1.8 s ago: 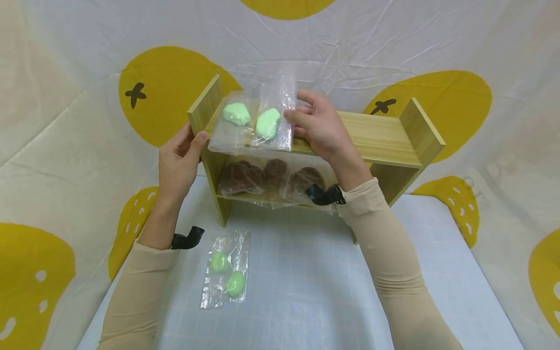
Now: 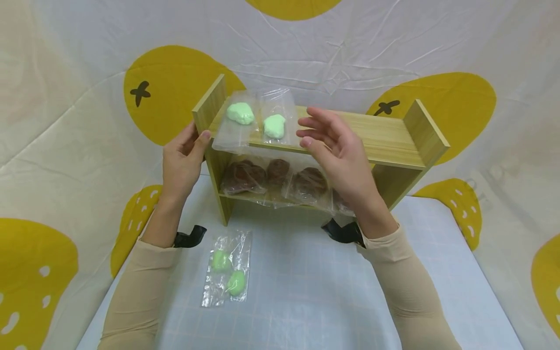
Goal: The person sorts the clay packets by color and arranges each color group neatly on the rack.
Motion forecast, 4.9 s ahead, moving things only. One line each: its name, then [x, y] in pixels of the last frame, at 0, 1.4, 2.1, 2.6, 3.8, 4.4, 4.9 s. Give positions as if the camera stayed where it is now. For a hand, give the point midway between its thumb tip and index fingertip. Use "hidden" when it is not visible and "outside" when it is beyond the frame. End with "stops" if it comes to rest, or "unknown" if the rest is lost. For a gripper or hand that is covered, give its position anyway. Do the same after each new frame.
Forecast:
right hand: [304, 125] [262, 244] [252, 244] [244, 254] [241, 274] [244, 267] [250, 262]

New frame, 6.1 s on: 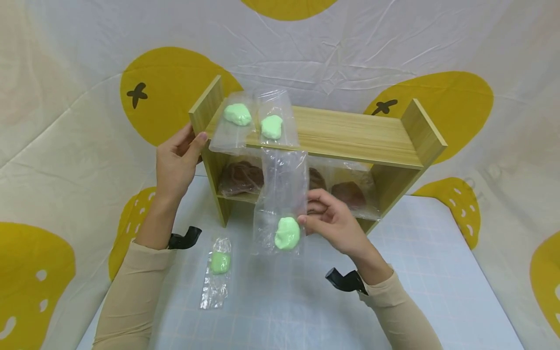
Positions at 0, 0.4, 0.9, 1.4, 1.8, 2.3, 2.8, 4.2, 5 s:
clear packet of green clay: [285, 221] [317, 173] [333, 117] [322, 122] [321, 124] [323, 128] stops
right hand: [298, 213] [331, 163] [348, 102] [336, 106] [336, 108] [341, 101] [354, 97] [284, 212] [243, 237]

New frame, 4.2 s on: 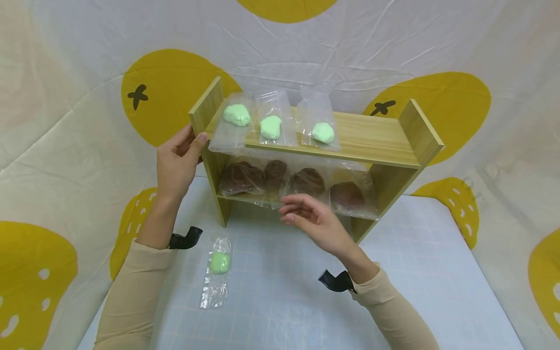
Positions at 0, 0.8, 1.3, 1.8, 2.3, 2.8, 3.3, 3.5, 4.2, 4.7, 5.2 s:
clear packet of green clay: [219, 266] [219, 266] [219, 266] [219, 266] [219, 266] [218, 263] [224, 255] [224, 256] [231, 253] [236, 258] [243, 259]
right hand: [283, 212] [242, 236] [234, 237] [223, 243] [223, 246] [225, 246] [232, 238] [233, 238] [238, 237] [241, 249] [251, 250]

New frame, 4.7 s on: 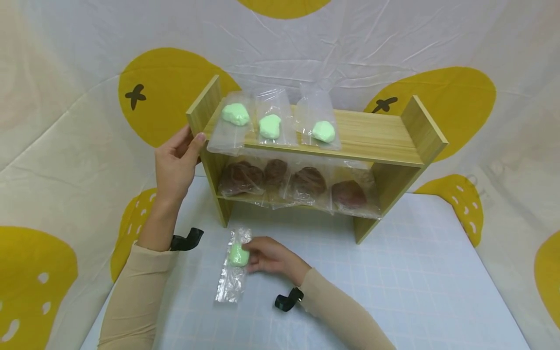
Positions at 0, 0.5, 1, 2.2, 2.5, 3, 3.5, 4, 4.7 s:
clear packet of green clay: [236, 260] [243, 260] [273, 246] [385, 123] [378, 112] [370, 120] [370, 125] stops
right hand: [242, 249] [252, 251] [279, 238] [400, 111] [391, 100] [391, 101] [392, 101] [402, 96] [405, 98]

